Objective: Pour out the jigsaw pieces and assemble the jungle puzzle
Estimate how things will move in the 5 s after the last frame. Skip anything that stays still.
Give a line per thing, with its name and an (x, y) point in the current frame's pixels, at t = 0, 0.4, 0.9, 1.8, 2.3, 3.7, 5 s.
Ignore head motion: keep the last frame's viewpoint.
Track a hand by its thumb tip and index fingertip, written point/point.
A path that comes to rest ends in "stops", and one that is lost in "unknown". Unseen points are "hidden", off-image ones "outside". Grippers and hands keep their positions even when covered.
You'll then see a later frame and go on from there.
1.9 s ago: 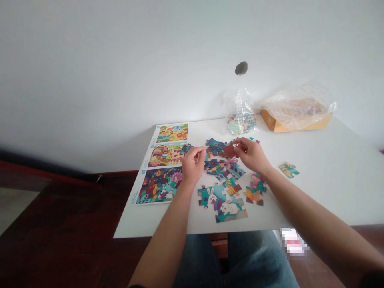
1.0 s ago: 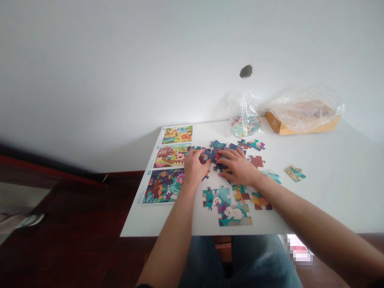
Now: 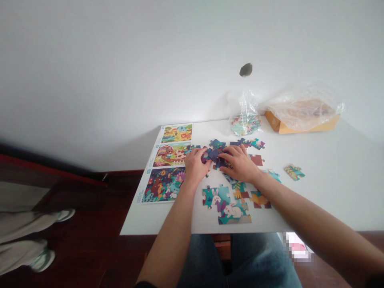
purple jigsaw piece: (205, 157) (203, 157) (198, 156) (217, 167) (224, 161) (221, 166) (229, 160)
orange and brown jigsaw piece: (260, 200) (260, 200) (260, 200) (260, 200) (260, 200) (260, 200) (272, 203)
teal jigsaw piece with yellow stripes: (240, 190) (240, 190) (240, 190) (240, 190) (240, 190) (240, 190) (256, 198)
left hand: (209, 160)/(208, 148) (206, 158)/(205, 148) (195, 149)/(193, 145) (217, 157)/(215, 153) unknown
right hand: (221, 167)/(218, 156) (225, 164)/(221, 157) (229, 163)/(224, 158) (220, 164)/(224, 166) (227, 155)/(225, 154) (224, 161)/(222, 161) (238, 178)/(229, 167)

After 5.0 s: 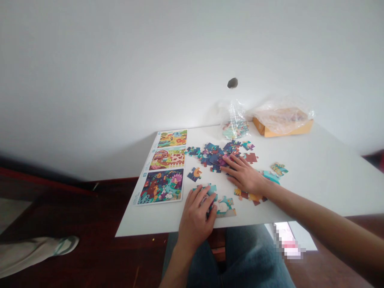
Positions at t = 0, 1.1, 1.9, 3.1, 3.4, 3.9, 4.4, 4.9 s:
purple jigsaw piece: (221, 162) (212, 166) (210, 160) (214, 164) (211, 165) (200, 160) (190, 160) hidden
orange and brown jigsaw piece: (257, 197) hidden hidden (267, 188) (267, 188) (267, 188) hidden hidden
teal jigsaw piece with yellow stripes: (242, 192) hidden (253, 176) (255, 176) (255, 176) hidden hidden hidden
left hand: (213, 206)/(217, 195) (209, 180)/(212, 167) (209, 165)/(211, 155) (210, 168)/(215, 162) (212, 171)/(217, 163) (202, 161)/(204, 155) (188, 155)/(192, 153) (205, 164)/(209, 159)
right hand: (229, 178)/(220, 168) (235, 175)/(229, 161) (248, 166)/(250, 156) (244, 162)/(246, 154) (244, 162)/(244, 151) (234, 162)/(228, 158) (221, 165)/(217, 162) (221, 165)/(215, 160)

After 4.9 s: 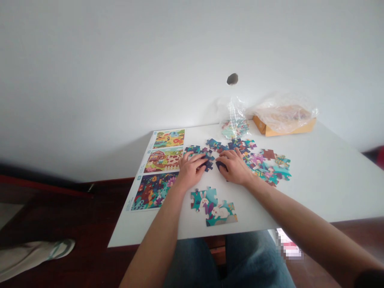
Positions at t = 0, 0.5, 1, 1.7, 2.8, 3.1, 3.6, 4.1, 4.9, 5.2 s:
navy jigsaw piece with red figure: (227, 174) (231, 177) (235, 182) stops
dark blue jigsaw piece: (208, 164) (210, 166) (213, 164) (213, 174) stops
teal and blue jigsaw piece: (193, 150) (193, 150) (193, 150) (193, 150) (205, 153) (210, 154) (209, 156) (211, 155) stops
left hand: (204, 166)/(208, 160) (205, 169)/(209, 162) (207, 172)/(210, 163) (204, 170)/(208, 169) (203, 168)/(205, 159) (203, 169)/(208, 160) (202, 164)/(200, 154) (202, 165)/(202, 157) (206, 168)/(208, 161) (206, 169)/(209, 162)
right hand: (221, 167)/(215, 162) (218, 168)/(216, 164) (221, 164)/(221, 156) (220, 163)/(222, 157) (220, 164)/(219, 158) (219, 167)/(216, 159) (215, 173)/(212, 164) (216, 169)/(213, 160) (219, 164)/(218, 157) (218, 164)/(217, 160)

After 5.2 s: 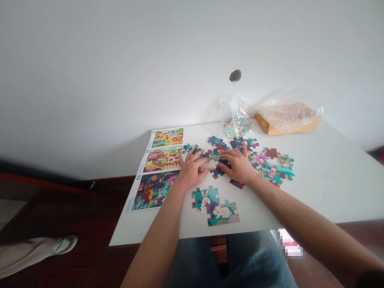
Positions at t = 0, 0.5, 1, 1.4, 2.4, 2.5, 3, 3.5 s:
brown jigsaw piece with teal edge: hidden hidden hidden (243, 146) (218, 152) (213, 156) (199, 151) (200, 152)
left hand: (208, 168)/(210, 161) (207, 168)/(210, 158) (207, 168)/(210, 160) (207, 169)/(210, 160) (214, 168)/(213, 153) (214, 166)/(211, 152) (199, 155)/(196, 146) (197, 154)/(196, 147)
right hand: (220, 164)/(218, 159) (223, 160)/(222, 153) (237, 148)/(240, 142) (237, 148)/(241, 143) (225, 153)/(224, 151) (222, 156)/(221, 154) (216, 166)/(215, 156) (217, 163)/(214, 158)

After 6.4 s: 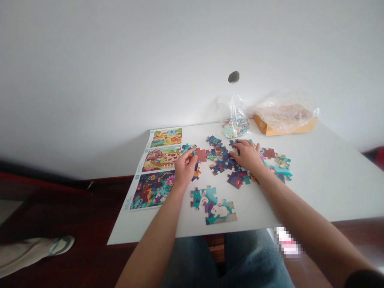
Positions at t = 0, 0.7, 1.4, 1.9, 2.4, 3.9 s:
brown jigsaw piece with teal edge: (201, 155) (204, 158) (203, 157) (202, 159) (211, 168) (209, 175)
dark jigsaw piece with brown and green patch: hidden (235, 140) (232, 139) (222, 153) (218, 156) (210, 162)
left hand: (197, 156)/(197, 149) (201, 158)/(202, 152) (199, 158)/(201, 153) (200, 157)/(199, 155) (210, 166)/(207, 164) (198, 166)/(203, 162)
right hand: (231, 151)/(232, 147) (234, 146)/(236, 139) (232, 146)/(229, 134) (220, 144)/(220, 148) (214, 150)/(217, 158) (211, 159)/(217, 167)

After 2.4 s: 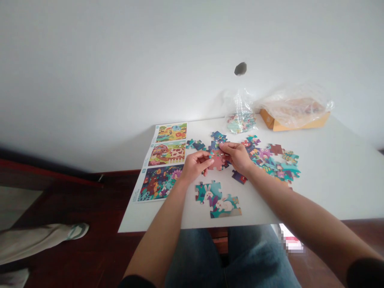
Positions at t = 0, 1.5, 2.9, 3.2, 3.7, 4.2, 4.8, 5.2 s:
brown jigsaw piece with teal edge: (216, 162) (214, 169) stops
dark jigsaw piece with brown and green patch: (223, 150) (215, 157) (211, 161) stops
left hand: (215, 161)/(212, 159) (203, 161)/(208, 156) (208, 173)/(210, 159) (208, 173)/(208, 167) (208, 172)/(207, 169) (208, 172)/(210, 169) (209, 172)/(210, 169) (209, 172)/(209, 161)
right hand: (219, 145)/(222, 153) (216, 154)/(222, 162) (214, 160)/(214, 157) (214, 160)/(215, 158) (216, 158)/(215, 156) (216, 161)/(216, 158) stops

